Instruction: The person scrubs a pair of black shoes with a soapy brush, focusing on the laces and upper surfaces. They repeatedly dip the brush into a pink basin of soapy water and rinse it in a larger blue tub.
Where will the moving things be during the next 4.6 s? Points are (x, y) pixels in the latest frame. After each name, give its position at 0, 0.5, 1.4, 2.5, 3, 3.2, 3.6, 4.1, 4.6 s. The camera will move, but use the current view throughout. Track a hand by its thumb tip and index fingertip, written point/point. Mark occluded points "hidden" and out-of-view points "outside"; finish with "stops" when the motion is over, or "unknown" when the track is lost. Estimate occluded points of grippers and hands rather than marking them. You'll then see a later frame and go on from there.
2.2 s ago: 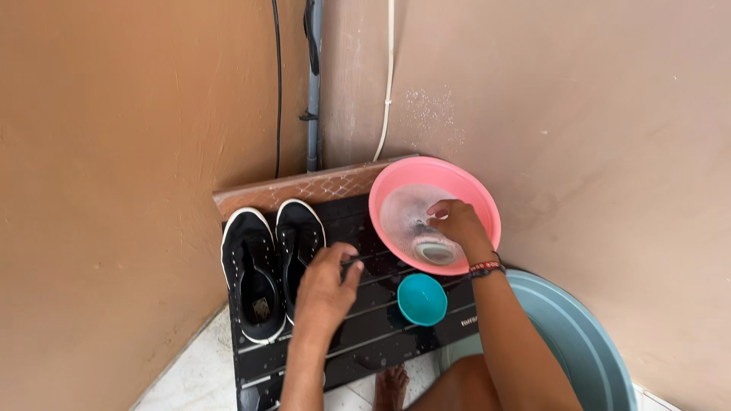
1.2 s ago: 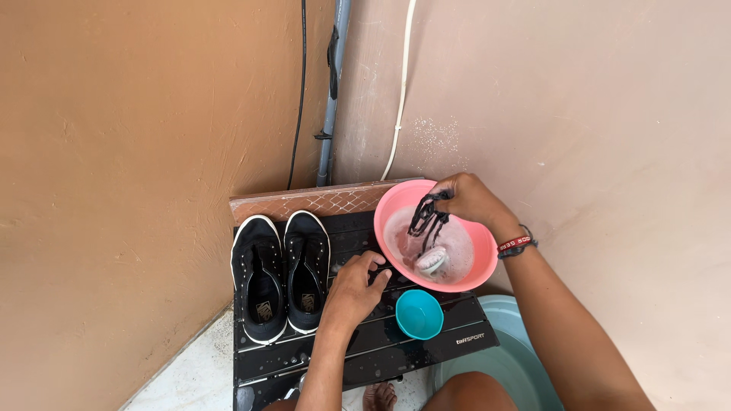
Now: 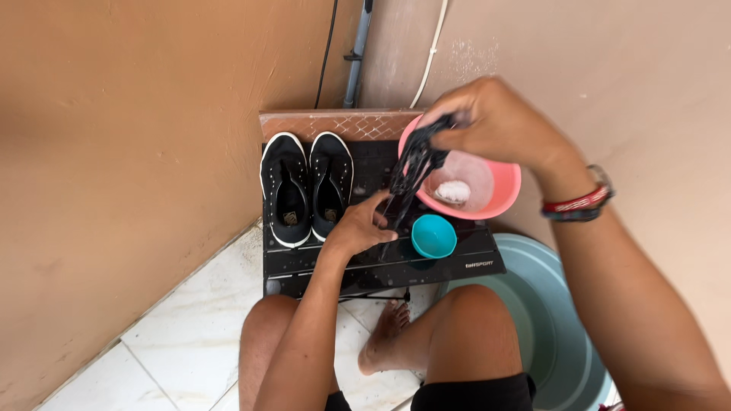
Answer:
black shoelaces: (413, 169) (369, 255) (372, 248) (396, 243) (385, 243) hidden hidden hidden (388, 231)
mint green scrub brush: (452, 192) (452, 192) (452, 192) (451, 170) (384, 211) (362, 251) (364, 252) (365, 251) (353, 260)
left hand: (395, 237)/(392, 192) (354, 256)/(361, 238) (347, 255)/(352, 244) (378, 252)/(377, 233) (355, 254)/(358, 240) (353, 258)/(355, 259) (358, 264)/(357, 269) (356, 266)/(357, 267) (341, 265)/(343, 264)
right hand: (433, 140)/(414, 130) (377, 255)/(367, 244) (396, 254)/(391, 240) (450, 177)/(457, 160) (385, 206)/(383, 208) (356, 249)/(365, 253) (355, 256)/(358, 252) (357, 256)/(362, 254) (345, 269)/(351, 258)

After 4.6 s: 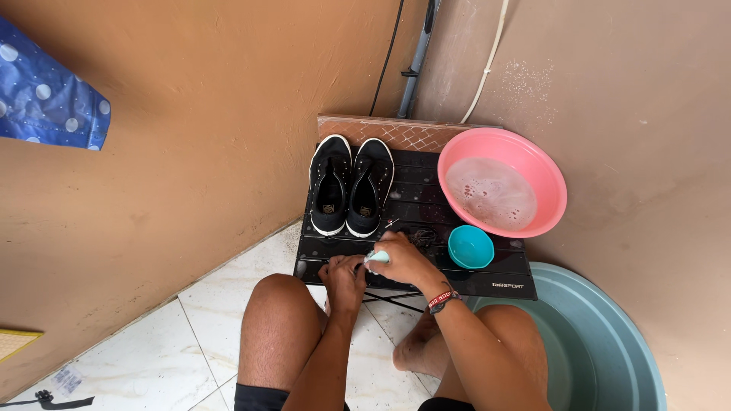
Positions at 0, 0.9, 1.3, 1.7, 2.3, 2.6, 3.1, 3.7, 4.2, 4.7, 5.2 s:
black shoelaces: (416, 239) (381, 253) (385, 249) (377, 254) (385, 251) (380, 249) (367, 250) (374, 242) (388, 229) (376, 248) (376, 248)
mint green scrub brush: (377, 259) (398, 240) (407, 237) (395, 240) (410, 227) (404, 267) (417, 275) (409, 264) (431, 229) (435, 222) (409, 279)
left hand: (366, 264)/(367, 263) (367, 265)/(367, 264) (366, 263)/(367, 263) (368, 266)/(367, 264) (358, 266)/(358, 259) (353, 265)/(353, 258) (342, 258)/(340, 250) (346, 263)/(338, 246) (348, 264)/(345, 249) (377, 263)/(347, 243) (359, 261)/(352, 253)
right hand: (367, 266)/(375, 258) (392, 243)/(402, 237) (400, 235)/(410, 228) (389, 240)/(398, 235) (404, 219)/(410, 225) (399, 245)/(397, 235) (406, 241)/(404, 239) (418, 219)/(419, 219) (455, 189)/(452, 185) (467, 184)/(464, 179) (392, 247)/(390, 236)

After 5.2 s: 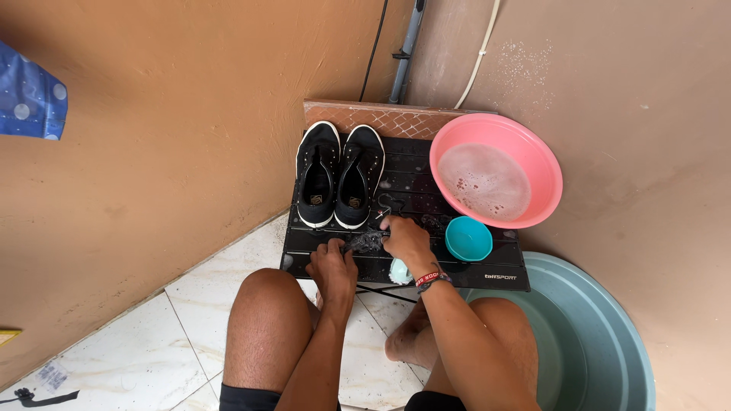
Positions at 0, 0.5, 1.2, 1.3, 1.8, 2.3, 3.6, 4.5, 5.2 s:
black shoelaces: (367, 240) (377, 224) (353, 234) (355, 232) (344, 229) (353, 244) (355, 233) (389, 217) (378, 200)
mint green scrub brush: (401, 271) (423, 224) (415, 247) (406, 262) (419, 245) (418, 222) (400, 226) (404, 226) (412, 205)
left hand: (350, 253)/(343, 245) (354, 257)/(344, 244) (334, 235)/(333, 229) (337, 228)/(337, 225) (352, 228)/(346, 216) (366, 248)/(345, 227) (330, 215)/(351, 209) (380, 205)/(410, 210) (365, 185)/(379, 174)
right hand: (384, 238)/(381, 227) (429, 179)/(428, 174) (395, 216)/(391, 207) (389, 229)/(380, 215) (414, 202)/(424, 196) (446, 179)/(409, 204) (403, 209)/(405, 220) (397, 199)/(409, 214) (407, 200)/(418, 211)

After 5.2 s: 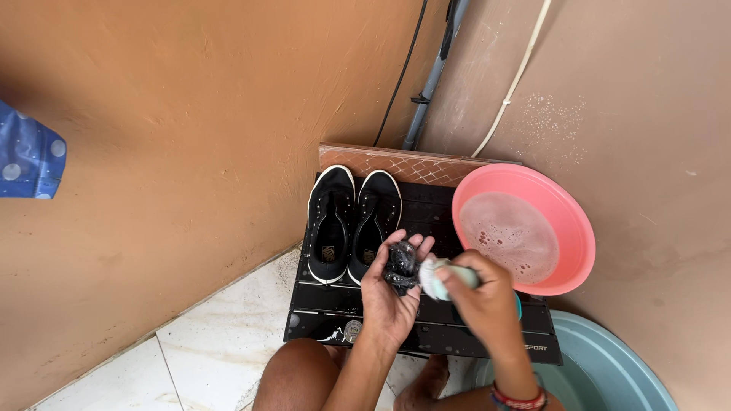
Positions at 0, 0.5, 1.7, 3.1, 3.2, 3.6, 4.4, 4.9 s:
black shoelaces: (401, 265) (379, 267) hidden hidden hidden hidden (419, 324) (434, 283)
mint green scrub brush: (443, 279) (407, 294) (424, 288) (427, 278) (433, 269) (430, 269) (418, 278) (450, 260)
left hand: (387, 248)/(402, 235) (361, 244)/(376, 253) (401, 253)/(425, 234) (396, 246)/(407, 223) (402, 249)/(412, 226) (413, 254)/(420, 228) (396, 249)/(411, 227) (430, 282)/(437, 263)
right hand: (437, 272)/(449, 285) (394, 297)/(407, 295) (432, 253)/(426, 261) (430, 250)/(426, 263) (444, 242)/(437, 252) (417, 261)/(414, 275) (430, 249)/(428, 263) (463, 232)/(457, 245)

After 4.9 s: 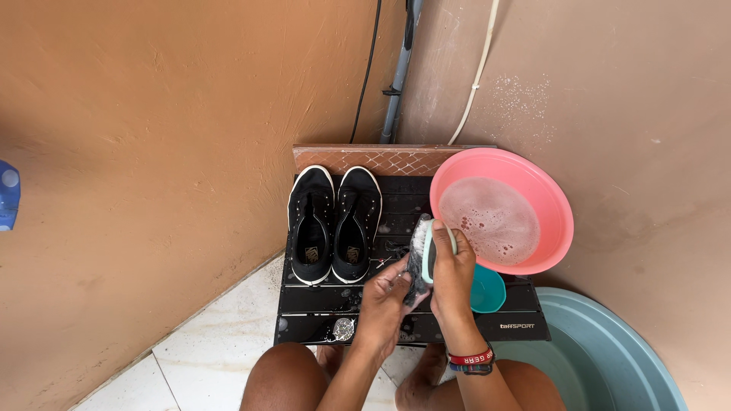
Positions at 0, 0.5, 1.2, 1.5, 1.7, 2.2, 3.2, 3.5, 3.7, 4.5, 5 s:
black shoelaces: (416, 274) (399, 256) (368, 252) (352, 262) (370, 263) (371, 268) (374, 294) (375, 290) (375, 290) (375, 289) (369, 287)
mint green scrub brush: (428, 250) (415, 264) (425, 267) (410, 274) (394, 271) (396, 256) (404, 269) (407, 267) (379, 312) (398, 279) (385, 292)
left hand: (411, 273)/(417, 254) (403, 259)/(408, 245) (357, 245)/(375, 248) (341, 246)/(343, 232) (371, 254)/(399, 236) (365, 255)/(370, 249) (382, 268)/(386, 270) (381, 270)/(385, 268) (375, 269)/(384, 264) (385, 268)/(389, 268) (382, 264)/(386, 261)
right hand: (439, 221)/(434, 235) (416, 236)/(418, 253) (436, 232)/(424, 236) (423, 246)/(409, 248) (398, 251)/(390, 257) (397, 254)/(394, 247) (381, 284)/(400, 275) (386, 282)/(408, 277) (360, 344)/(381, 325) (375, 300)/(391, 290) (365, 317)/(385, 304)

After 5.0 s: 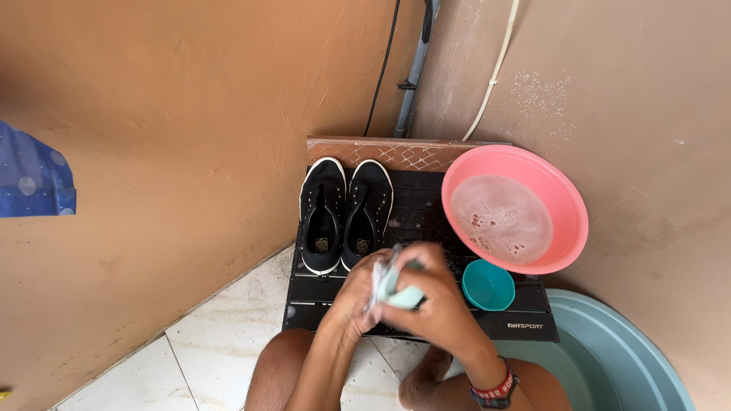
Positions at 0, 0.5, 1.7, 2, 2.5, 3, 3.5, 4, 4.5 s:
black shoelaces: (378, 280) (387, 319) (392, 247) (379, 259) (397, 264) (416, 269) (406, 274) (393, 262) (387, 261)
mint green scrub brush: (394, 285) (396, 287) (440, 265) (440, 267) (416, 270) (433, 264) (443, 262) (432, 257) (426, 274)
left hand: (392, 258)/(396, 255) (397, 260)/(402, 259) (384, 259)/(400, 250) (375, 238)/(386, 271) (391, 272)/(396, 236) (422, 263)/(418, 237) (424, 277)/(420, 259) (406, 265)/(408, 254) (394, 263)/(403, 250)
right hand: (374, 309)/(394, 297) (378, 307)/(406, 294) (441, 238)/(450, 266) (451, 235)/(440, 254) (433, 243)/(410, 252) (451, 237)/(434, 243) (457, 240)/(446, 240) (442, 254)/(438, 257) (417, 281)/(440, 286)

